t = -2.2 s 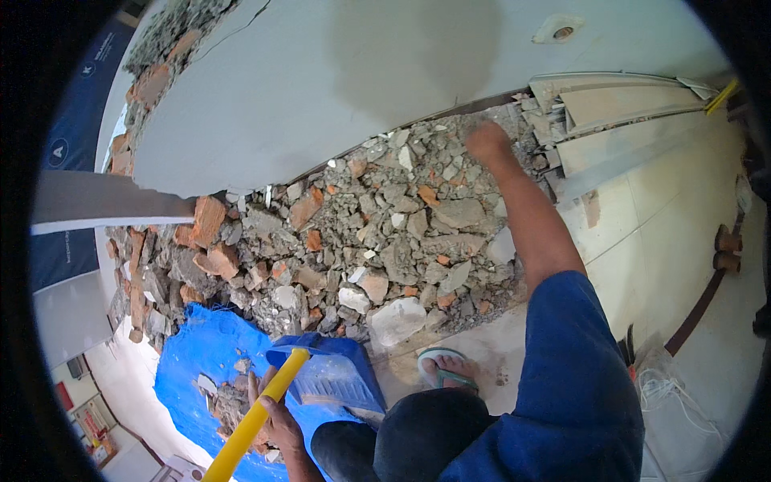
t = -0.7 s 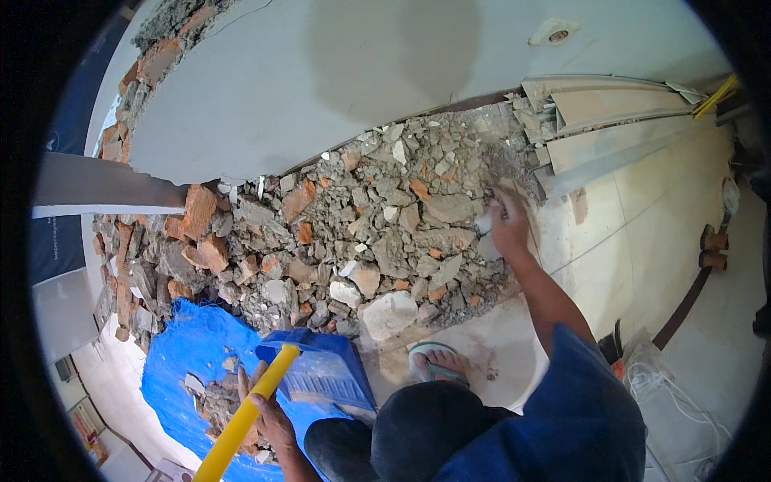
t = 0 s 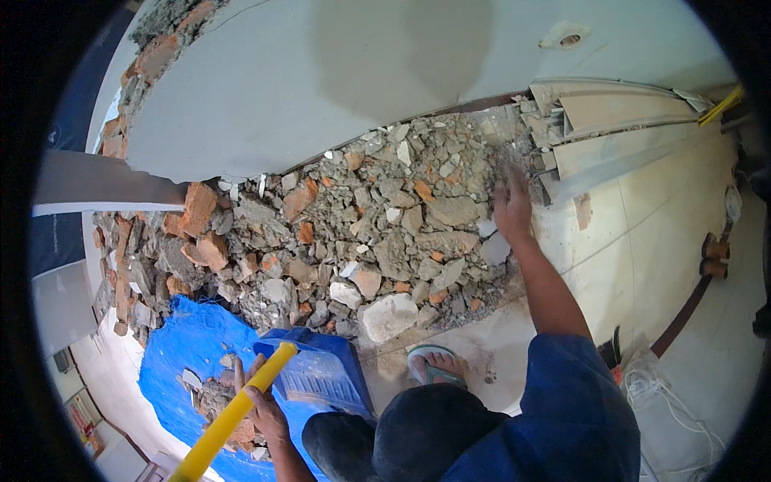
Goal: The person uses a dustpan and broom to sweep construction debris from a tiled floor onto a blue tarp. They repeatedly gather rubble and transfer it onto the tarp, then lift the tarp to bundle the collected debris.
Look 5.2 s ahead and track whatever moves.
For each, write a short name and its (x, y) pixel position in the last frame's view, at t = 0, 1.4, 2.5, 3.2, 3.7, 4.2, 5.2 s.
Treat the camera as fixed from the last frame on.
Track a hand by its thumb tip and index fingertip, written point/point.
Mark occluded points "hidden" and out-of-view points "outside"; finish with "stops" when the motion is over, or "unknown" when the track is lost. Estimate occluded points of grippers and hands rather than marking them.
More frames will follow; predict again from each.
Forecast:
blue dustpan with yellow handle: (316, 369) (587, 293) (493, 323) (542, 225) (462, 217) (434, 412) (524, 247)
left hand: (244, 389)/(237, 360) (252, 410)/(287, 347) (274, 478)/(270, 437) (279, 332)/(311, 303) (223, 398)/(233, 362) outside/(208, 476) (330, 421)/(307, 402)
right hand: (496, 187)/(505, 169) (613, 239)/(639, 193) (553, 229)/(546, 167) (576, 200)/(596, 159) (517, 162)/(510, 111) (526, 292)/(538, 228) (539, 294)/(545, 271)

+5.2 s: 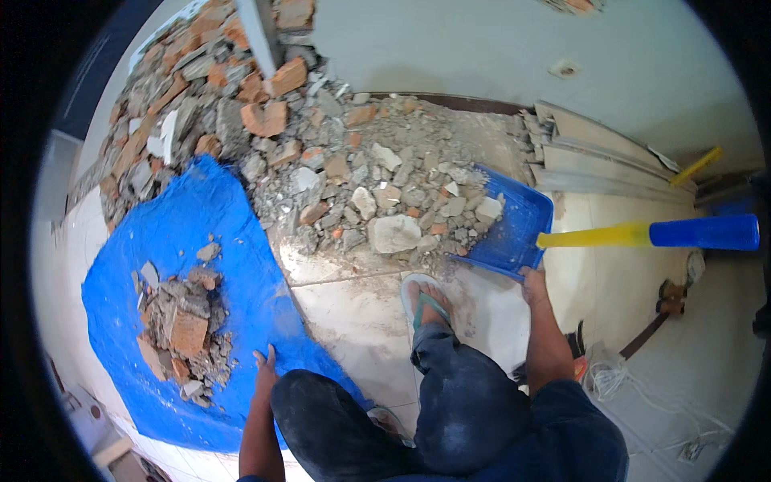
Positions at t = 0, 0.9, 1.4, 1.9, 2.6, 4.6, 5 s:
blue dustpan with yellow handle: (512, 227) (470, 213) (481, 241) (460, 236) (181, 310) (468, 182) (469, 194)
left hand: (290, 371)/(269, 346) (296, 365)/(266, 347) (286, 382)/(245, 382) (295, 382)/(248, 380) (315, 387)/(270, 381) (291, 393)/(255, 393) (285, 386)/(262, 392)
right hand: (521, 268)/(526, 251) (482, 211)/(488, 217) (503, 244)/(494, 241) (489, 235)/(478, 232) (167, 277)/(180, 262) (484, 186)/(491, 182) (483, 195)/(489, 190)

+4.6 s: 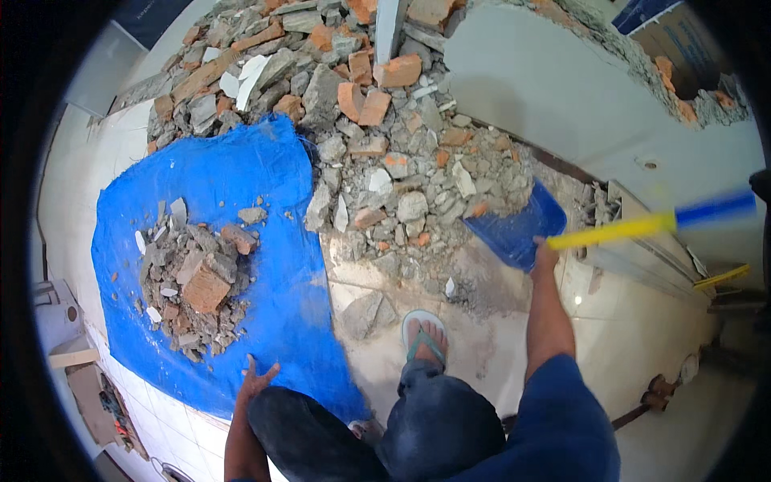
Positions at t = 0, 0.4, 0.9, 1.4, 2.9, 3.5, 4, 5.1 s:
blue dustpan with yellow handle: (520, 225) (518, 237) (500, 249) (449, 246) (464, 210) (546, 347) (480, 290) (434, 245)
left hand: (278, 369)/(241, 356) (274, 361)/(248, 357) (275, 373)/(235, 366) (290, 379)/(244, 365) (288, 377)/(241, 360) (298, 362)/(260, 315) (343, 272)/(310, 230) (374, 185)/(348, 159)
right hand: (534, 234)/(541, 232) (532, 243)/(538, 240) (525, 260)/(528, 254) (478, 253)/(468, 242) (519, 208)/(532, 200) (565, 373)/(572, 372) (508, 318)/(516, 311) (464, 252)/(470, 256)

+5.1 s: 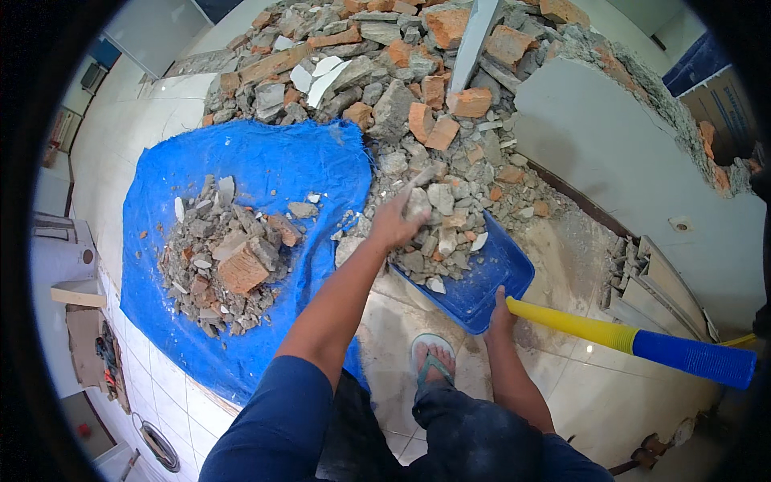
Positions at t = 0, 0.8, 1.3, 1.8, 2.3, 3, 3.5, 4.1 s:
blue dustpan with yellow handle: (472, 277) (493, 297) (424, 233) (208, 215) (282, 143) (622, 285) (632, 261) (605, 243)
large pale concrete chunk: (351, 251) (351, 251) (362, 316) (234, 347) (195, 312) stops
left hand: (433, 212)/(411, 181) (363, 291)/(373, 240) (393, 323)/(396, 285) (261, 335)/(243, 320) (228, 293)/(215, 299) (274, 287)/(232, 261) (238, 286)/(199, 266) (243, 276)/(213, 259)
right hand: (500, 289)/(504, 293) (530, 313)/(520, 304) (478, 238)/(471, 232) (198, 190)/(222, 158) (275, 98)/(315, 68) (642, 281)/(657, 273) (649, 249)/(661, 238) (629, 234)/(641, 219)

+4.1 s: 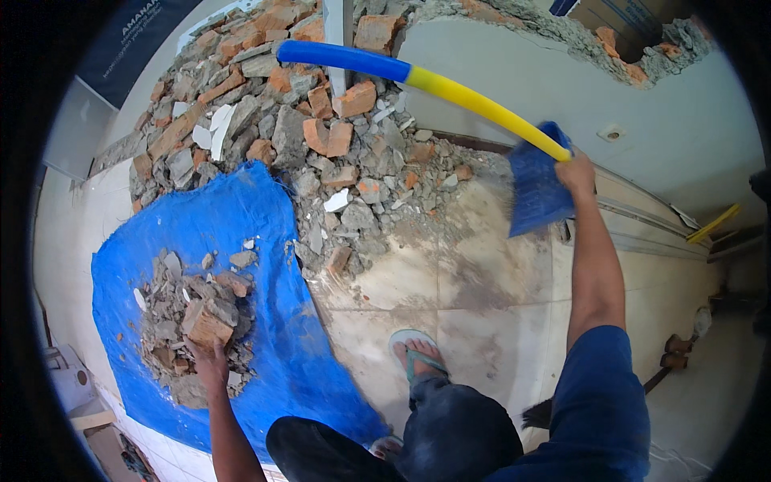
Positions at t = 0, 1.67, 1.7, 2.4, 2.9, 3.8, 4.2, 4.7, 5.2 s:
blue dustpan with yellow handle: (540, 181) (575, 253) (573, 257) (463, 207) (458, 223) (446, 261) (289, 239) (139, 294) (297, 194)
left hand: (215, 341)/(184, 335) (213, 337)/(177, 325) (213, 337)/(176, 323) (226, 341)/(185, 320) (227, 341)/(183, 320) (244, 369)/(194, 379) (295, 411)/(254, 413) stops
right hand: (560, 162)/(568, 144) (602, 245)/(611, 238) (604, 256)/(611, 251) (488, 203)/(494, 198) (474, 221)/(486, 223) (483, 267)/(475, 263) (327, 223)/(331, 212) (114, 271)/(119, 242) (316, 143)/(325, 117)

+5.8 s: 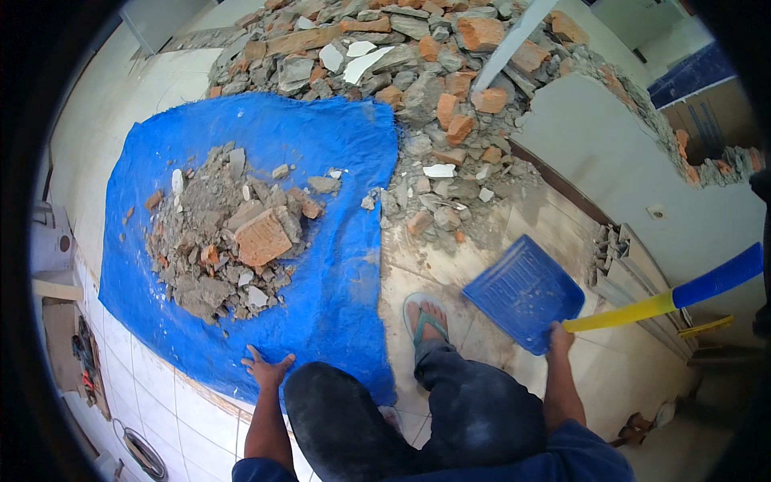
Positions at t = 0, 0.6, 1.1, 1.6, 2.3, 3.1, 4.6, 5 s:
blue dustpan with yellow handle: (528, 295) (472, 235) (475, 241) (275, 167) (284, 118) (570, 249) (491, 229) (497, 247)
right hand: (552, 324)/(557, 322) (486, 250)/(484, 254) (501, 265)/(498, 259) (307, 134)/(317, 127) (305, 84)/(326, 60) (600, 258)/(601, 261) (515, 241)/(521, 237) (530, 267)/(528, 260)

